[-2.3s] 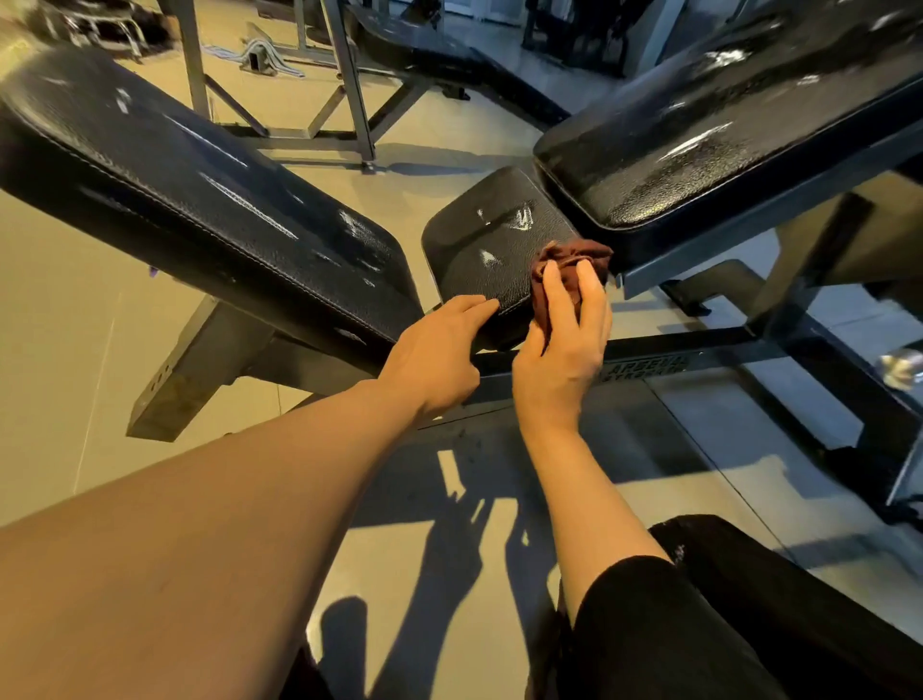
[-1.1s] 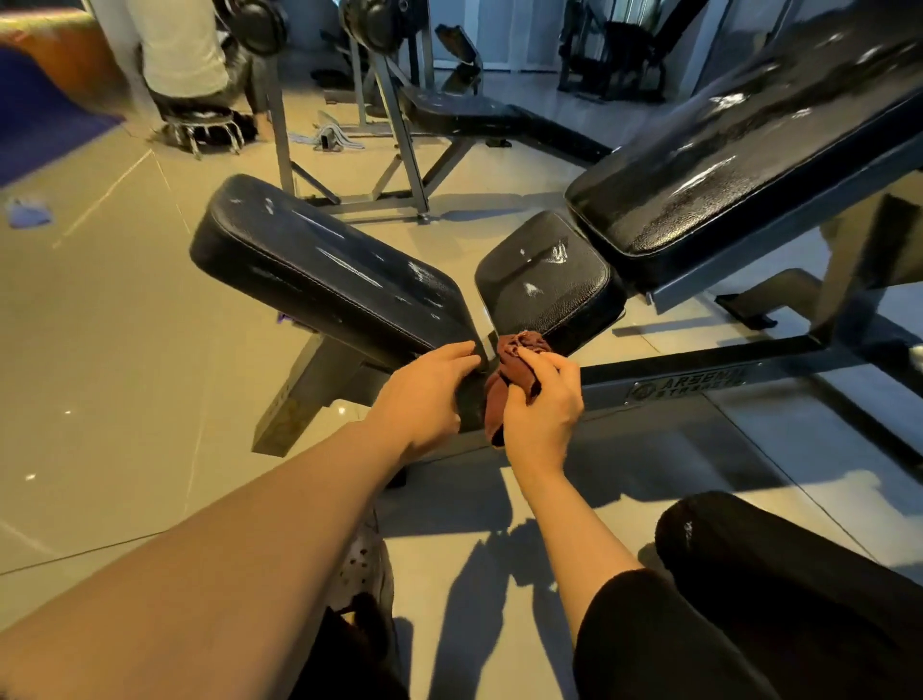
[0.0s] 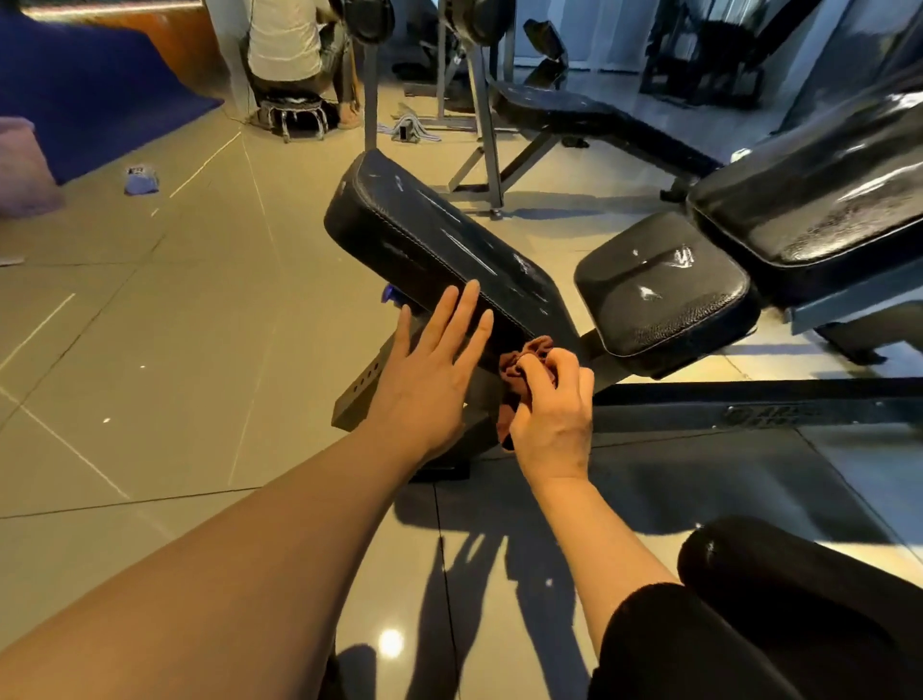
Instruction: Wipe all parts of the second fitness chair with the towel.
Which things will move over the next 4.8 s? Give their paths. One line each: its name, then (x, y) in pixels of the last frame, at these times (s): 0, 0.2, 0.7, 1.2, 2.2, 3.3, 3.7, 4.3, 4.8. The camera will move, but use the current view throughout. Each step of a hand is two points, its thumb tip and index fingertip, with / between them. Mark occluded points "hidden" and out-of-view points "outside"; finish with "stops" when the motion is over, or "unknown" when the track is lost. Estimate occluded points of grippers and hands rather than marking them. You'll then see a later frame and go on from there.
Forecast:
reddish-brown towel: (521, 375) (516, 353) (510, 374) (526, 393) (508, 386) (540, 352) (544, 357) (524, 381) (515, 335)
left hand: (460, 386)/(487, 299) (468, 385)/(489, 299) (476, 394)/(485, 301) (464, 389)/(484, 299) (490, 383)/(485, 349) (530, 361)/(500, 346) (535, 364)/(509, 348) (520, 387)/(499, 376) (508, 342)/(490, 318)
right hand: (531, 388)/(523, 363) (518, 376)/(513, 347) (518, 377)/(519, 354) (545, 375)/(557, 373) (592, 387)/(583, 345) (615, 404)/(573, 349) (617, 402)/(572, 349) (601, 396)/(570, 346) (583, 393)/(570, 340)

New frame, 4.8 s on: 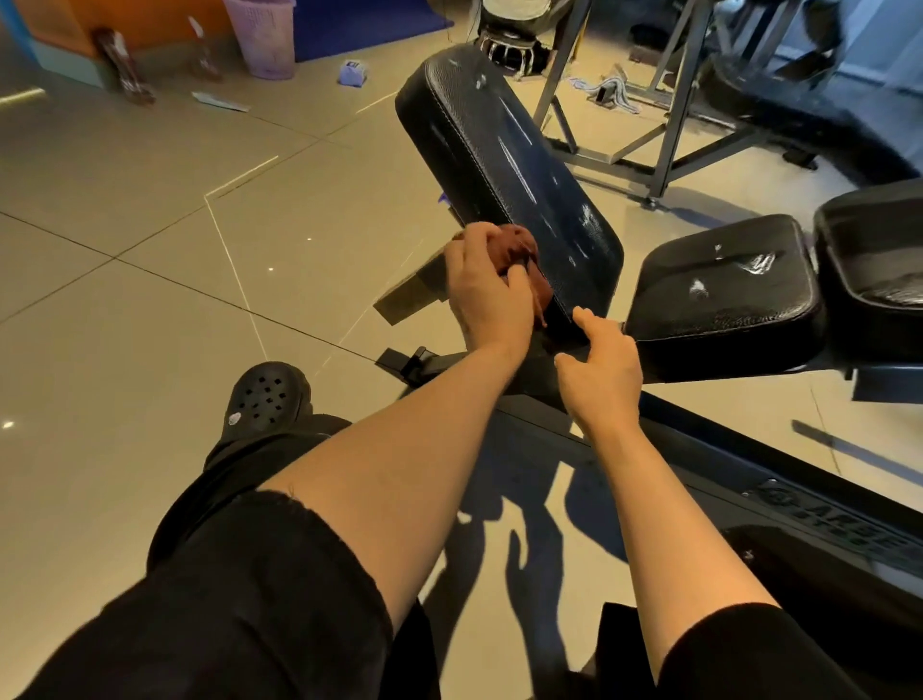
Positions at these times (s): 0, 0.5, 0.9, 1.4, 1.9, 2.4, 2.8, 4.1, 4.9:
reddish-brown towel: (516, 260) (512, 318) (483, 255) (469, 210) (466, 270) (457, 192) (428, 131) (425, 188) (424, 170)
left hand: (508, 264)/(497, 232) (496, 311)/(496, 289) (466, 252)/(464, 225) (460, 213)/(450, 190) (447, 250)/(438, 242) (458, 182)/(443, 167) (425, 128)/(408, 99) (410, 168)/(400, 153) (417, 172)/(416, 137)
right hand: (566, 352)/(582, 298) (557, 346)/(562, 286) (532, 276)/(532, 225) (514, 220)/(509, 182) (509, 235)/(499, 190) (503, 236)/(497, 186) (493, 207)/(480, 152) (490, 209)/(476, 149) (482, 201)/(475, 142)

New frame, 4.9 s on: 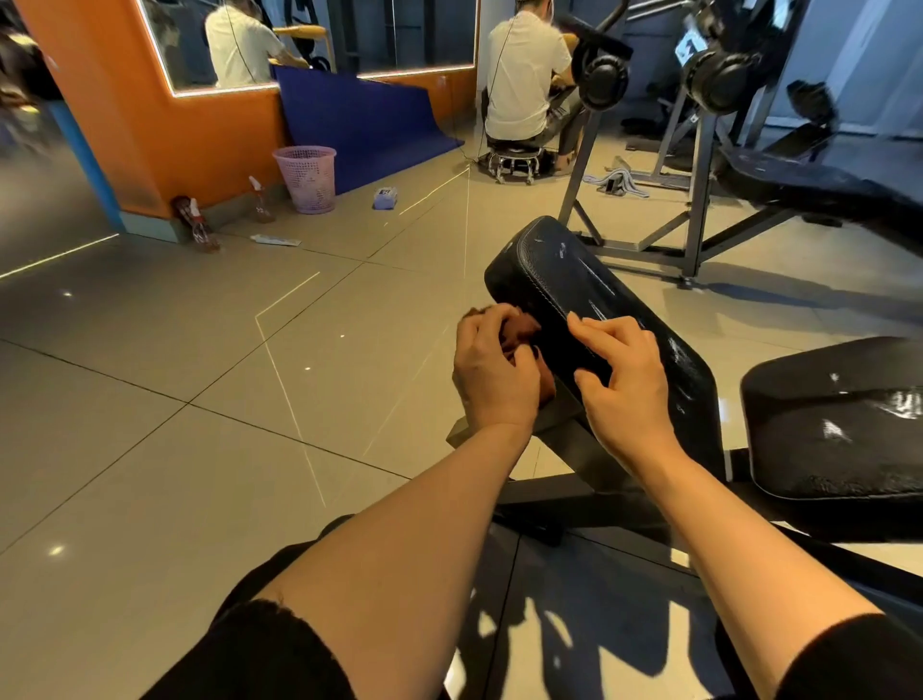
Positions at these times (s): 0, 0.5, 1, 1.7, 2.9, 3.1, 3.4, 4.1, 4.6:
reddish-brown towel: (521, 341) (523, 319) (520, 323) (523, 310) (576, 374) (511, 322) (550, 317) (513, 284) (482, 243)
left hand: (515, 343)/(511, 311) (538, 325)/(526, 302) (519, 324)/(506, 304) (537, 318)/(521, 292) (575, 384)/(577, 356) (524, 344)/(522, 312) (550, 327)/(540, 285) (474, 269)/(489, 238) (472, 274)/(503, 211)
right hand: (584, 365)/(572, 311) (579, 364)/(572, 311) (580, 364)/(571, 310) (579, 360)/(572, 309) (608, 393)/(601, 326) (604, 396)/(598, 327) (596, 377)/(604, 319) (516, 314)/(524, 270) (475, 269)/(482, 238)

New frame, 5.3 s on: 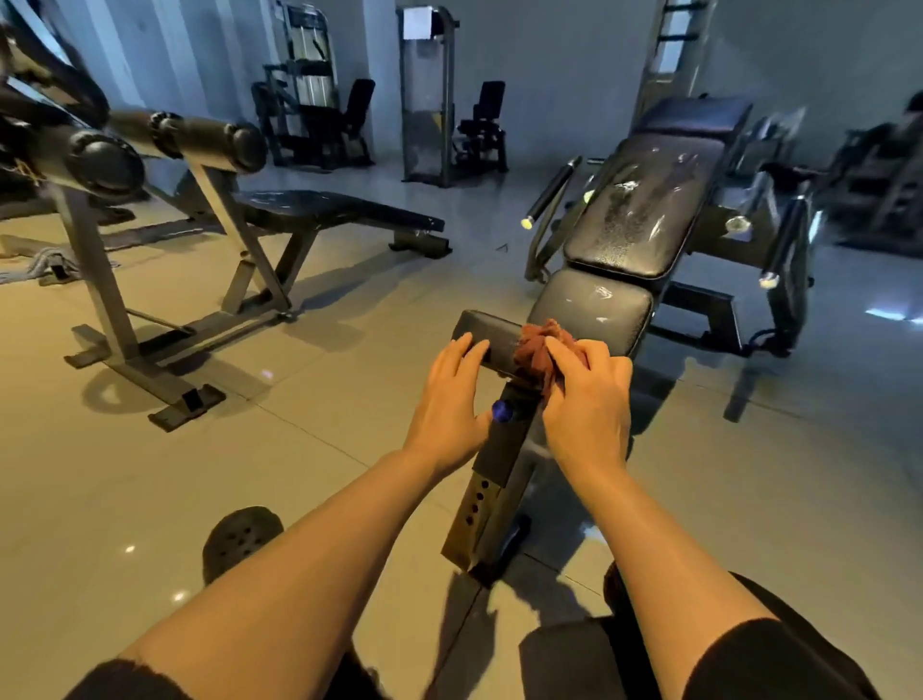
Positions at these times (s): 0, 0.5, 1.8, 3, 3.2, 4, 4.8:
reddish-brown towel: (545, 352) (517, 338) (524, 341) (507, 358) (519, 345) (516, 346) (512, 350)
left hand: (493, 407)/(481, 335) (474, 392)/(474, 318) (470, 368)/(488, 312) (466, 377)/(486, 315) (460, 380)/(476, 307) (468, 392)/(485, 318) (468, 396)/(481, 316)
right hand: (558, 377)/(555, 339) (517, 393)/(519, 336) (509, 360)/(526, 331) (489, 383)/(497, 358) (504, 371)/(511, 338) (504, 376)/(514, 332) (499, 377)/(508, 333)

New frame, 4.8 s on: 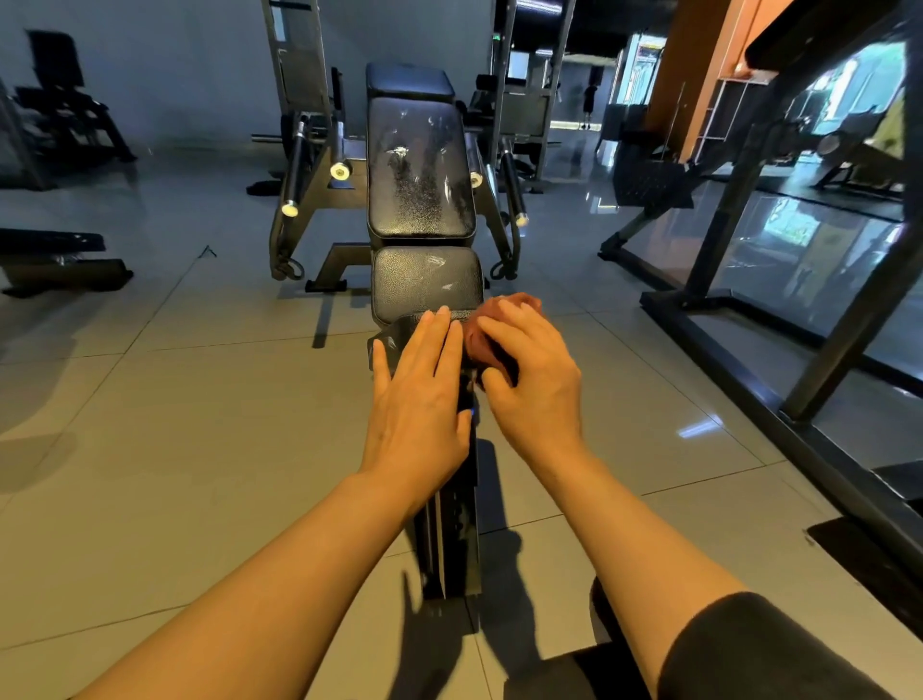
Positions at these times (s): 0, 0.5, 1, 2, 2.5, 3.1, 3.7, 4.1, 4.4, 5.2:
reddish-brown towel: (498, 332) (514, 357) (492, 329) (498, 338) (488, 342) (447, 357) (544, 366) (495, 325) (517, 327) (433, 352)
left hand: (468, 405)/(455, 308) (452, 402)/(432, 308) (457, 399)/(431, 304) (424, 388)/(405, 325) (400, 408)/(403, 322) (393, 395)/(415, 324) (395, 401)/(417, 326) (399, 401)/(419, 329) (403, 407)/(417, 326) (370, 384)/(379, 310)
right hand: (493, 368)/(483, 317) (511, 374)/(521, 325) (494, 377)/(477, 312) (503, 375)/(496, 319) (490, 365)/(498, 313) (448, 382)/(445, 329) (542, 367)/(593, 347) (475, 352)/(480, 310) (503, 346)/(511, 300) (443, 359)/(448, 309)

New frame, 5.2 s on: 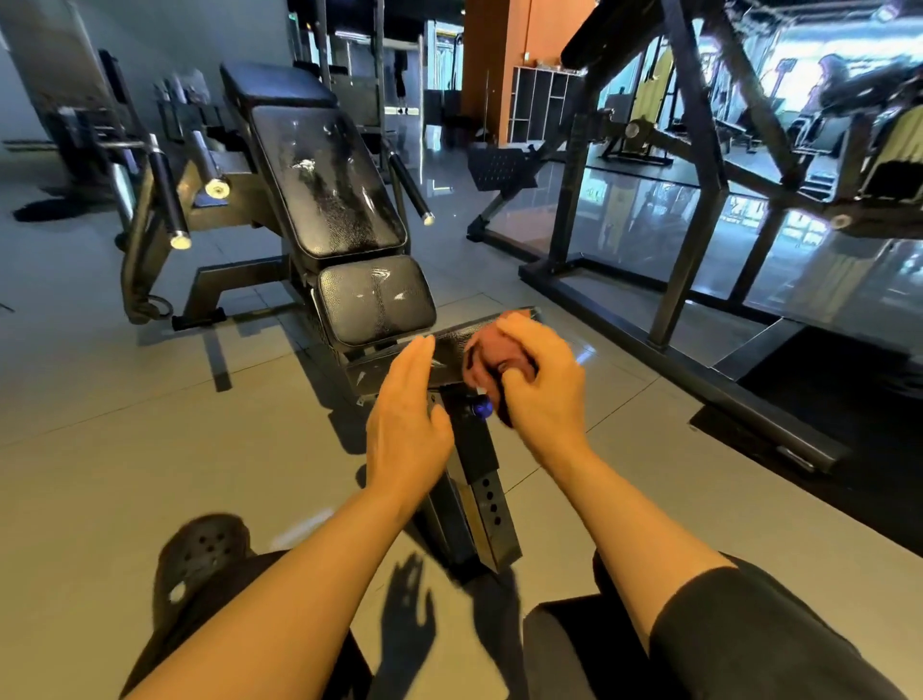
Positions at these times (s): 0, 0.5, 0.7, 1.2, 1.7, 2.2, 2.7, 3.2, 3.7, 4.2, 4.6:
reddish-brown towel: (495, 359) (456, 343) (463, 358) (479, 368) (482, 354) (438, 396) (430, 342) (422, 345) (411, 369) (409, 367) (421, 371)
left hand: (431, 404)/(426, 334) (406, 417)/(400, 343) (408, 415)/(403, 340) (434, 413)/(440, 335) (427, 400)/(444, 333) (384, 409)/(406, 343) (377, 406)/(399, 336) (372, 394)/(396, 323) (389, 373)/(411, 336) (363, 394)/(395, 339) (357, 393)/(388, 333)
right hand: (508, 364)/(497, 320) (472, 369)/(465, 324) (470, 385)/(464, 336) (488, 378)/(493, 334) (481, 372)/(489, 327) (442, 399)/(461, 368) (397, 398)/(422, 345) (390, 387)/(421, 347) (397, 373)/(439, 352) (397, 378)/(414, 360) (418, 380)/(433, 356)

